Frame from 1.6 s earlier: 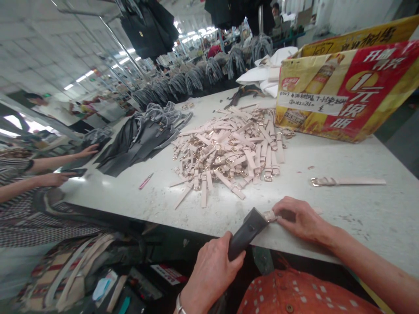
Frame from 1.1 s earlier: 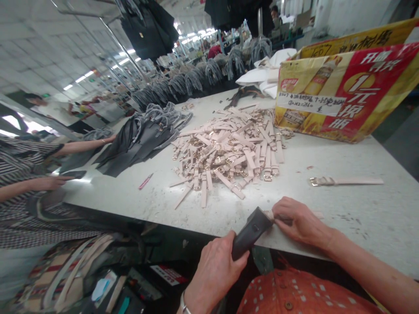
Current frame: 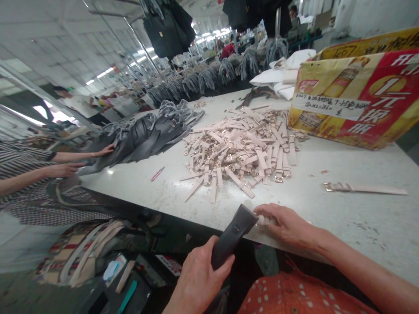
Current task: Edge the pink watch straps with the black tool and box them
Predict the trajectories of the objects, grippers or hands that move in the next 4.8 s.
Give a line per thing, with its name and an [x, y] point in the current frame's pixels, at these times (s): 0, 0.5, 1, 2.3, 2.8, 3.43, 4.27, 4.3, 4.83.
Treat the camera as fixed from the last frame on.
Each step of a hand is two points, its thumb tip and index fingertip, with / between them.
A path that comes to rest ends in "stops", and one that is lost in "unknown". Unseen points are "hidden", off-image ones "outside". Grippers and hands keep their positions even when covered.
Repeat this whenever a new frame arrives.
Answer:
black electric trimmer: [233, 235] [246, 230] [245, 228] [266, 228] [241, 220] [241, 224] [245, 225] [245, 226] [239, 233]
pink strap with gold buckle: [270, 222] [277, 222] [280, 221] [290, 220] [282, 221] [283, 222] [287, 216] [291, 214] [357, 190]
left hand: [229, 255]/[224, 257] [241, 250]/[234, 245] [239, 246]/[233, 244] [255, 242]/[250, 236] [238, 236]/[230, 235] [236, 240]/[229, 239] [240, 242]/[235, 237] [240, 243]/[234, 237] [234, 251]/[227, 239]
right hand: [274, 227]/[256, 217] [279, 226]/[261, 213] [284, 225]/[276, 221] [291, 225]/[275, 202] [291, 226]/[276, 206] [288, 227]/[278, 214] [281, 217]/[274, 211] [285, 214]/[278, 209] [307, 172]/[298, 170]

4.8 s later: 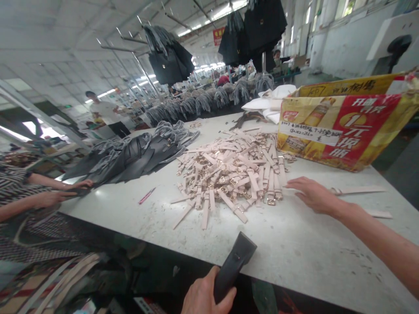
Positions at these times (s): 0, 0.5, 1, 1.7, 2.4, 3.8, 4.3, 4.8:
black electric trimmer: [233, 266] [234, 269] [248, 259] [252, 255] [247, 251] hidden hidden [259, 234]
pink strap with gold buckle: [271, 186] [275, 237] [290, 243] [287, 244] [280, 246] hidden hidden [284, 226]
left hand: [228, 290]/[220, 273] [229, 295]/[224, 285] [241, 282]/[235, 278] [244, 275]/[238, 274] [243, 274]/[235, 272] unknown
right hand: [299, 194]/[290, 192] [271, 241]/[268, 234] [276, 248]/[264, 250] [281, 248]/[276, 244] [279, 246]/[278, 248] [276, 227]/[276, 229] [275, 235]/[268, 221] [284, 230]/[275, 224]

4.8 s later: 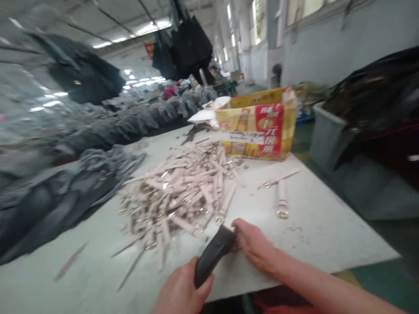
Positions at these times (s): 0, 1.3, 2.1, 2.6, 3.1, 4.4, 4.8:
black electric trimmer: [214, 253] [195, 296] [209, 273] [209, 269] [208, 264] [219, 291] [212, 283]
pink strap with gold buckle: [235, 233] [235, 262] [240, 254] [237, 249] [241, 250] [251, 262] [248, 265]
left hand: [202, 277]/[200, 278] outside [200, 300]/[198, 301] unknown
right hand: [238, 236]/[230, 233] [233, 264]/[226, 258] [239, 258]/[236, 260] [243, 255]/[240, 248] [246, 254]/[242, 252] [251, 267]/[245, 262] [253, 268]/[241, 253]

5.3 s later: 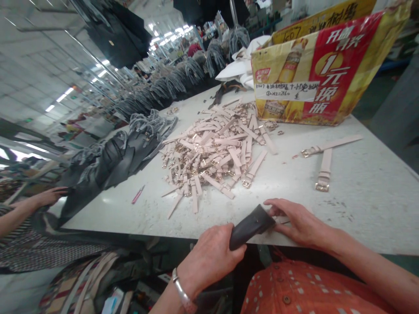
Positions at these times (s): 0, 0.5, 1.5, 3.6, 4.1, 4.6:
black electric trimmer: [250, 227] [251, 226] [230, 225] hidden hidden [227, 242]
pink strap with gold buckle: [280, 222] [281, 221] [271, 225] [280, 203] [328, 159] [335, 157]
pink strap with gold buckle: [254, 168] [254, 168] [254, 168] [254, 168] [254, 168] [252, 188]
left hand: [238, 246]/[233, 246] [242, 243]/[236, 244] [224, 243]/[220, 245] unknown
right hand: [277, 226]/[264, 206] [276, 225]/[263, 204] [279, 225]/[269, 219] [283, 205]/[274, 199] [305, 162]/[295, 159] [252, 194]/[252, 192]

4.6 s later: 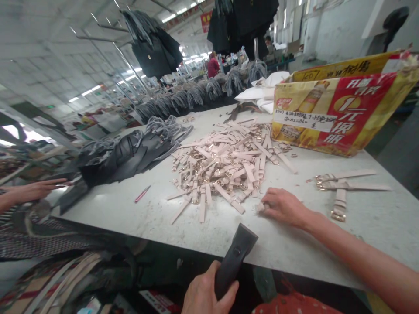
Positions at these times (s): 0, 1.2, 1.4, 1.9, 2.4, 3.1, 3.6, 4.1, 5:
black electric trimmer: [235, 259] [246, 241] [246, 241] [246, 241] [246, 242] [248, 238] [245, 240] [246, 238] [244, 235]
pink strap with gold buckle: [266, 205] [276, 232] [282, 232] [290, 234] [286, 234] [288, 233] [288, 233] [288, 232] [278, 231]
left hand: [231, 281]/[226, 276] [242, 261]/[236, 262] [242, 262]/[236, 261] [242, 261]/[236, 262] [240, 262]/[236, 262] [238, 257]/[232, 259] [237, 257]/[233, 258] [236, 254]/[232, 255] [236, 252]/[230, 252]
right hand: [265, 211]/[264, 210] [281, 235]/[270, 230] [286, 237]/[277, 230] [272, 234]/[275, 241] [274, 224]/[277, 230] [272, 222]/[274, 226] [271, 220]/[273, 224] [271, 218]/[273, 224] [276, 229]/[278, 235]

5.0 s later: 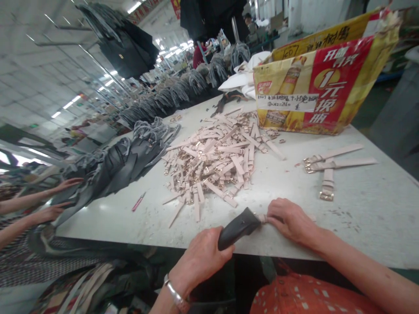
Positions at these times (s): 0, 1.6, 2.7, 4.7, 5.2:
black electric trimmer: [238, 229] [255, 214] [243, 213] hidden hidden
pink strap with gold buckle: [272, 219] [277, 206] [276, 211] [325, 174] [355, 178]
pink strap with gold buckle: [274, 149] [274, 149] [274, 149] [274, 149] [275, 178]
left hand: [230, 246]/[226, 246] [249, 228]/[244, 229] [239, 230]/[234, 230] unknown
right hand: [269, 218]/[272, 223] [284, 212]/[270, 203] [276, 212]/[270, 210] [316, 178]/[312, 169] unknown

